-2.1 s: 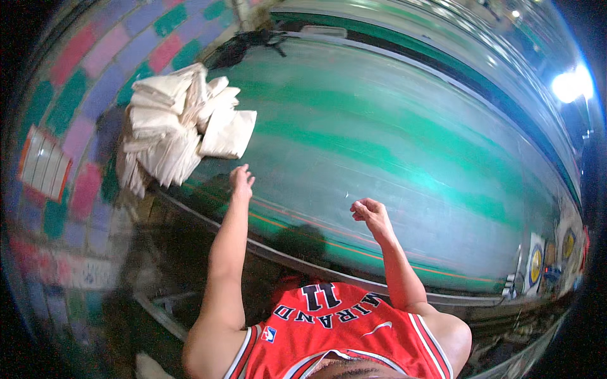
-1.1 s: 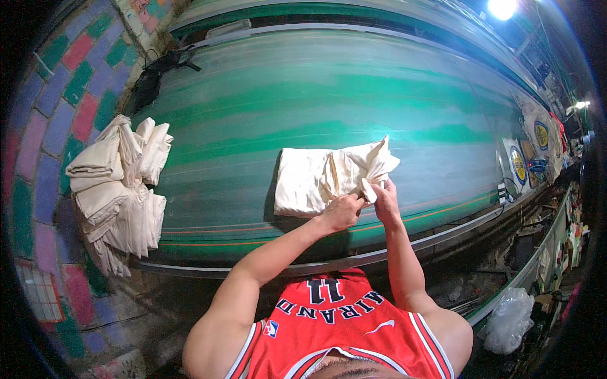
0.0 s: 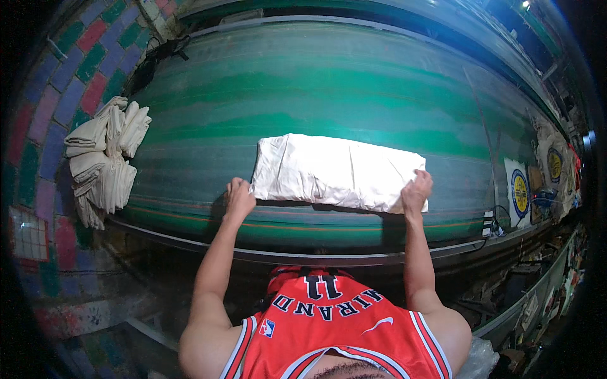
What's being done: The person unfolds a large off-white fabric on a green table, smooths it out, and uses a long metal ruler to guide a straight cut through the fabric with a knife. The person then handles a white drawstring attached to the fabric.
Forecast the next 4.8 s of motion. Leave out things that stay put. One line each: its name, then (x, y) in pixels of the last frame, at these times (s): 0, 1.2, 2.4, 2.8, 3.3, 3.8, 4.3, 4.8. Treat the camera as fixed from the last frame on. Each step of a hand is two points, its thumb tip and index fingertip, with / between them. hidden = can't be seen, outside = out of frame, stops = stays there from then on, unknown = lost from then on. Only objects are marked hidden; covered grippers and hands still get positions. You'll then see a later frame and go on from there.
large off-white fabric with drawstring: (340, 173) (324, 207) (341, 183) (356, 165) (354, 162) (367, 161) (373, 180) (374, 184)
left hand: (251, 194)/(247, 186) (273, 215)/(280, 194) (270, 87)/(273, 76) (312, 160)/(307, 148) (277, 160)/(269, 160) (368, 191)/(371, 182) (340, 153)/(330, 134) (350, 132)/(353, 133)
right hand: (410, 182)/(416, 172) (376, 247)/(362, 234) (417, 113)/(422, 93) (401, 161)/(408, 147) (411, 169)/(412, 168) (378, 160)/(370, 157) (389, 239)/(378, 239) (369, 165)/(372, 153)

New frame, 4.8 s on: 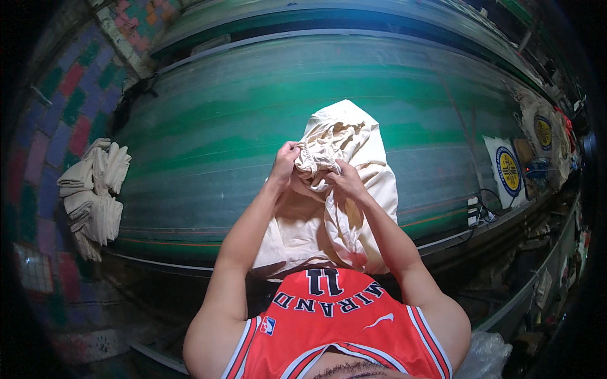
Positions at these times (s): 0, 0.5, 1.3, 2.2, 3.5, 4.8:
large off-white fabric with drawstring: (327, 194) (322, 193) (323, 206) (314, 206) (317, 205) (313, 202)
left hand: (299, 146)/(303, 146) (287, 161)/(284, 155) (288, 185)/(292, 166) (291, 164)/(289, 160) (246, 194)/(251, 182) (198, 178)/(193, 176)
right hand: (323, 175)/(327, 163) (342, 163)/(343, 162) (370, 175)/(367, 150) (335, 156)/(333, 163) (398, 163)/(394, 157) (433, 156)/(435, 155)

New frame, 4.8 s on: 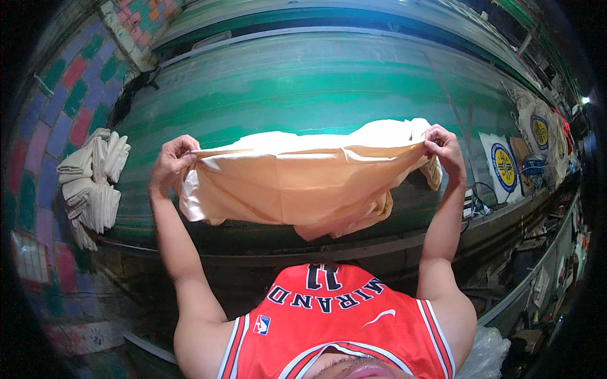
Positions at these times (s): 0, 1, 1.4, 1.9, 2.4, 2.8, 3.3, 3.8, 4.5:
large off-white fabric with drawstring: (308, 180) (311, 176) (309, 136) (313, 160) (319, 107) (316, 112) (310, 103) (300, 127) (299, 124)
left hand: (198, 156)/(193, 154) (239, 216)/(246, 209) (235, 89)/(233, 74) (263, 170)/(265, 167) (244, 131)/(232, 117) (265, 128)/(264, 126) (203, 131)/(210, 123) (239, 185)/(246, 179) (285, 189)/(287, 176)
right hand: (425, 141)/(427, 140) (403, 192)/(391, 184) (379, 105)/(383, 84) (357, 173)/(358, 169) (361, 88)/(360, 78) (349, 165)/(353, 155) (398, 85)/(399, 80) (346, 125)/(352, 123) (353, 124)/(348, 117)

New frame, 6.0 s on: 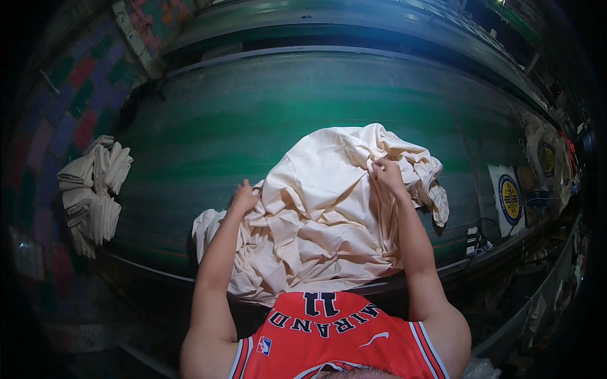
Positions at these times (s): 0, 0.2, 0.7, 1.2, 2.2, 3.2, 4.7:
large off-white fabric with drawstring: (322, 208) (322, 211) (310, 208) (310, 170) (313, 196) stops
long metal ruler: (465, 144) (465, 144) (465, 144) (465, 144) (465, 144) hidden (479, 161)
left hand: (255, 190)/(251, 185) (271, 197)/(268, 197) (210, 153)/(214, 145) (220, 115)/(209, 97) (274, 275)/(279, 268) (332, 282)/(340, 277) (439, 247)/(437, 248)
right hand: (374, 168)/(373, 167) (373, 145)/(371, 138) (365, 164)/(365, 160) (390, 108)/(391, 103) (351, 267)/(356, 263) (379, 286)/(378, 284) (475, 227)/(478, 223)

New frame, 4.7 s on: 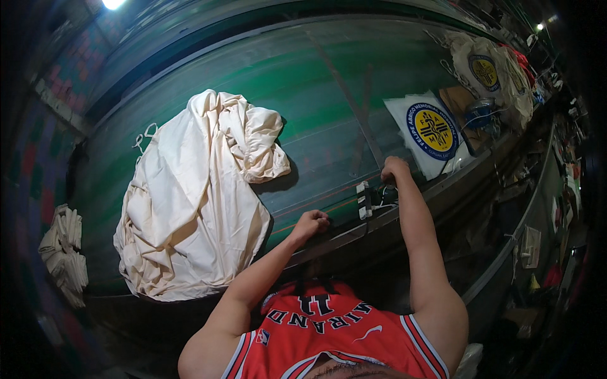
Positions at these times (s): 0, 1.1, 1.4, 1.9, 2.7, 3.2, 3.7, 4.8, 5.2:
large off-white fabric with drawstring: (194, 194) (194, 194) (194, 194) (194, 194) (214, 195) (208, 198) (215, 197) (195, 204) (200, 179)
long metal ruler: (353, 102) (304, 108) (238, 127) (147, 187) (147, 189) (155, 182) (143, 185) (164, 217) (173, 191)
left hand: (327, 218)/(328, 218) (232, 204)/(236, 202) (182, 198)/(185, 195) (143, 201)/(146, 198) (156, 157)/(152, 150) (164, 160)/(165, 152) (151, 143)/(153, 141) (151, 178)/(155, 170) (144, 193)/(148, 189)
right hand: (383, 179)/(390, 173) (310, 162)/(315, 161) (264, 210)/(270, 204) (199, 252)/(204, 246) (207, 250)/(225, 249) (194, 224)/(202, 205) (219, 269)/(220, 255) (194, 241)/(191, 228) (175, 197)/(175, 189)

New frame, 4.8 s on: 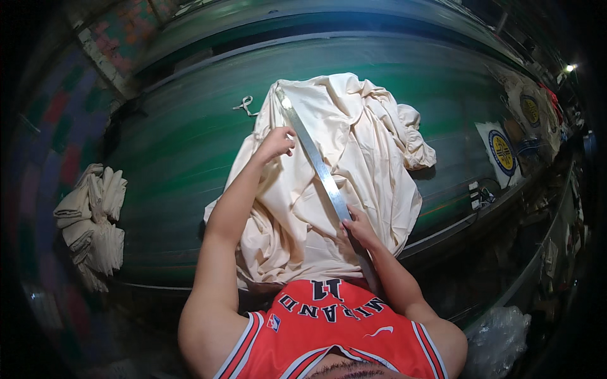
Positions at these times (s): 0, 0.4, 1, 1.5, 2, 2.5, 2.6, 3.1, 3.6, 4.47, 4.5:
large off-white fabric with drawstring: (313, 185) (320, 160) (322, 167) (324, 166) (326, 160) (324, 155) (325, 158) (324, 151) (321, 158) stops
long metal ruler: (332, 189) (316, 165) (309, 163) (311, 157) (311, 134) (312, 139) (314, 140) (304, 123) (316, 135) (321, 189) (321, 189)
left hand: (293, 144)/(294, 136) (293, 158)/(295, 155) (297, 195)/(301, 193) (320, 220)/(328, 214) (329, 226)/(335, 216) (319, 228)/(324, 218) (321, 230)/(326, 220) (323, 228)/(328, 212) (291, 209)/(295, 191) (206, 140)/(205, 141) (202, 141)/(202, 141)
right hand: (344, 221)/(338, 207) (315, 171)/(313, 164) (323, 221)/(319, 215) (332, 243)/(329, 227) (330, 196)/(324, 180) (334, 206)/(330, 197) (336, 207)/(333, 198) (323, 175)/(320, 168) (337, 196)/(334, 192) (373, 291)/(373, 287) (373, 292)/(372, 288)

